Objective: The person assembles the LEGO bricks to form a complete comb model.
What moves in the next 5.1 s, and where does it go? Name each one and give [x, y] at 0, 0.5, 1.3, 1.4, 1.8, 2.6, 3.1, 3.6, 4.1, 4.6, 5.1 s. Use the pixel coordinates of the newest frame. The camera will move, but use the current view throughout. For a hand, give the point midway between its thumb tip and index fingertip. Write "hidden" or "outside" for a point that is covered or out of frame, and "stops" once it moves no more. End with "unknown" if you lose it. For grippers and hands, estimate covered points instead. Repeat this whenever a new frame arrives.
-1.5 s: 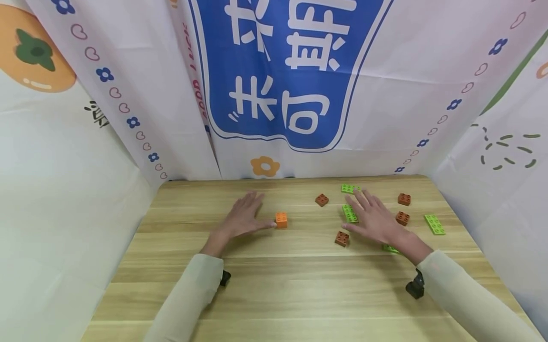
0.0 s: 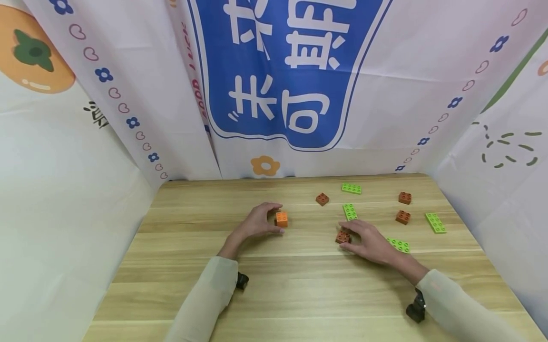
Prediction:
brown square brick: [342, 237] [343, 236] [336, 231] [335, 231] [326, 226] [308, 218] [300, 215] [293, 215] [288, 215] stops
right hand: [332, 234] [330, 236] [325, 232] [324, 232] [316, 227] [299, 219] [290, 216] [283, 215] [279, 214] stops

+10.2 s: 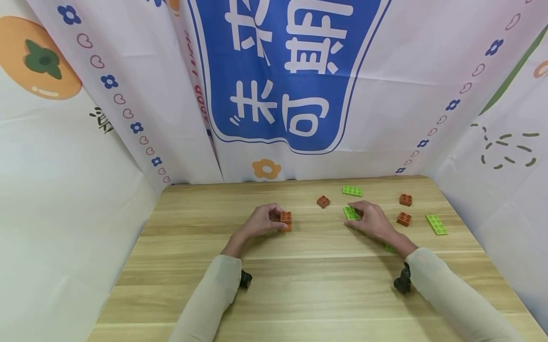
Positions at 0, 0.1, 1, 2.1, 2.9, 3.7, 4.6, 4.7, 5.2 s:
lime green flat plate: [351, 214] [351, 214] [351, 216] [346, 216] [338, 216] [321, 212] [302, 213] [301, 213] [296, 214]
right hand: [339, 213] [339, 213] [340, 215] [334, 216] [325, 215] [309, 212] [290, 213] [289, 213] [283, 215]

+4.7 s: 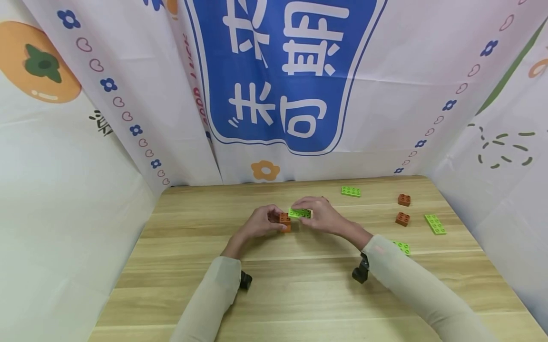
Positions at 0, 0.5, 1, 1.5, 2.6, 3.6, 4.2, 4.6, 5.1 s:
right hand: [288, 214] [282, 216] [279, 216] [277, 216] [277, 217] [276, 217] [290, 205] [298, 204] [307, 202]

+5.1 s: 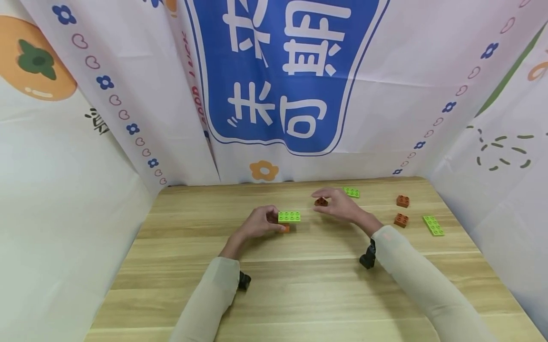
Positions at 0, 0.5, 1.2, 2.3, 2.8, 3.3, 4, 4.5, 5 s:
brown square brick: [321, 202] [321, 202] [321, 203] [322, 205] [320, 204] [318, 203] [313, 200] [306, 202] [295, 205]
right hand: [306, 203] [310, 202] [311, 203] [312, 205] [312, 205] [310, 203] [303, 200] [296, 202] [285, 206]

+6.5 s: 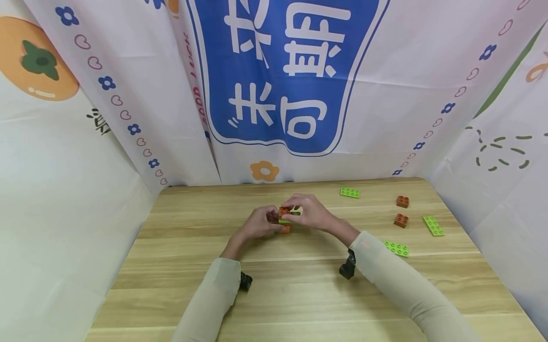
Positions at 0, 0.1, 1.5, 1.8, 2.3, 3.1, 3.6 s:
right hand: [274, 213] [274, 212] [274, 214] [274, 212] [274, 213] [293, 210] [312, 214]

